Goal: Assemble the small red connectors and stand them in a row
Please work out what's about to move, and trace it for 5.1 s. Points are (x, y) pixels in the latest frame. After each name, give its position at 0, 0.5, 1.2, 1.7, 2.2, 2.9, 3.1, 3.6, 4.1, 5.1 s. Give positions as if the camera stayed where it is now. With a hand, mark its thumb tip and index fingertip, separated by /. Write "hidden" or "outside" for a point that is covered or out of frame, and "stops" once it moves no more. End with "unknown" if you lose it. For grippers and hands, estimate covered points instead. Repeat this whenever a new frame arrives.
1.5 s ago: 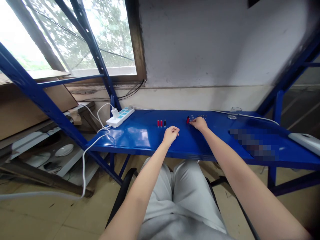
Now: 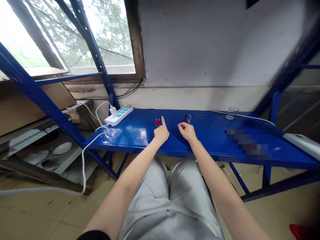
left hand: (165, 129)/(162, 117) (165, 126)/(166, 121) (170, 122)/(171, 122) (172, 123)/(172, 122) (172, 123)/(173, 122) (172, 123)/(172, 123) (171, 123)/(172, 124) (173, 123)/(172, 124) (172, 122)/(171, 127) (168, 121)/(167, 127)

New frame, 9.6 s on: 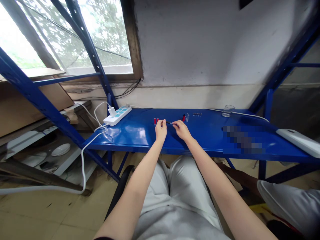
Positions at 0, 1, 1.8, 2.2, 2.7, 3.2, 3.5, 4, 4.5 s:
small black connector: (167, 123) (172, 125) (184, 121) stops
small red connector: (158, 120) (158, 120) (158, 120) (158, 120) (158, 120) (161, 120) (163, 120) (167, 120) (170, 122)
left hand: (164, 120)/(166, 124) (168, 123)/(170, 124) (168, 123)/(170, 125) (168, 123)/(170, 125) (169, 124)/(171, 126) (162, 128)/(159, 119) (161, 126)/(157, 117) (165, 119)/(167, 118) (167, 121)/(168, 122)
right hand: (174, 125)/(172, 125) (173, 128)/(173, 127) (184, 123)/(184, 123) (186, 124)/(186, 123) (186, 124)/(188, 124) (185, 122)/(186, 125) (172, 118)/(173, 122) (173, 121)/(172, 123) (174, 120)/(176, 126)

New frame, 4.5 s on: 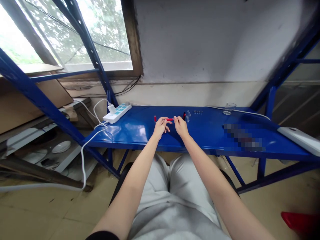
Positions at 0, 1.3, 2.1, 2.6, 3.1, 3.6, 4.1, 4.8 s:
small red connector: (170, 119) (165, 119) (167, 123) (168, 123) (185, 121) stops
left hand: (167, 119)/(168, 119) (161, 116)/(162, 119) unknown
right hand: (175, 117)/(176, 123) (172, 120)/(171, 119) (168, 125)/(168, 125) (167, 126)/(168, 127) (182, 123)/(183, 123) (183, 122)/(184, 123) (183, 123)/(185, 124) (185, 123)/(188, 126)

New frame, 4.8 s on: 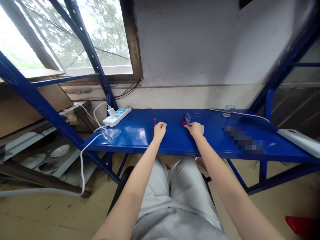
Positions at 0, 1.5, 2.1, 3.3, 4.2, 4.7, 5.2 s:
small red connector: (155, 122) hidden (162, 121) (163, 123) (159, 122) (155, 121) (180, 126)
clear plastic sleeve: hidden hidden (166, 121) (167, 123) (165, 124) (168, 122) (190, 127)
left hand: (165, 124)/(167, 126) (157, 120)/(154, 117) (161, 122)/(162, 121) (160, 120)/(161, 123) (161, 121)/(159, 122) (159, 120)/(158, 121) (182, 129)/(180, 129)
right hand: (185, 125)/(188, 129) (192, 120)/(192, 122) (177, 124)/(177, 125) (169, 123)/(168, 123) (167, 126)/(166, 126) (171, 126)/(170, 125) (190, 128)/(191, 129)

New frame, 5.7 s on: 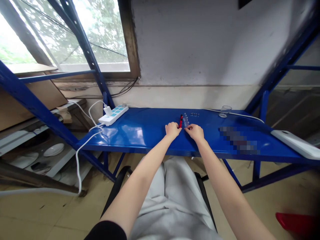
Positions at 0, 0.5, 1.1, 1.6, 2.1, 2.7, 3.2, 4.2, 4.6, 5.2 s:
small red connector: (179, 127) (174, 125) (168, 122) (156, 120) (157, 121) (156, 122) (157, 123) (158, 123) (158, 123) (144, 122)
clear plastic sleeve: (186, 127) (186, 127) (186, 124) (161, 122) (162, 123) (161, 124) (161, 125) hidden hidden (161, 124)
left hand: (182, 128)/(178, 129) (179, 127)/(182, 124) (168, 122)/(168, 122) (152, 120)/(151, 121) (154, 121)/(153, 121) (153, 121)/(152, 121) (155, 121)/(155, 121) (160, 126)/(159, 125) (161, 126)/(159, 127) (145, 125)/(143, 127)
right hand: (186, 128)/(187, 129) (186, 128)/(187, 129) (187, 123)/(186, 123) (163, 124)/(164, 124) (164, 126)/(164, 126) (164, 128)/(164, 127) (164, 128)/(164, 127) (162, 126)/(162, 126) stops

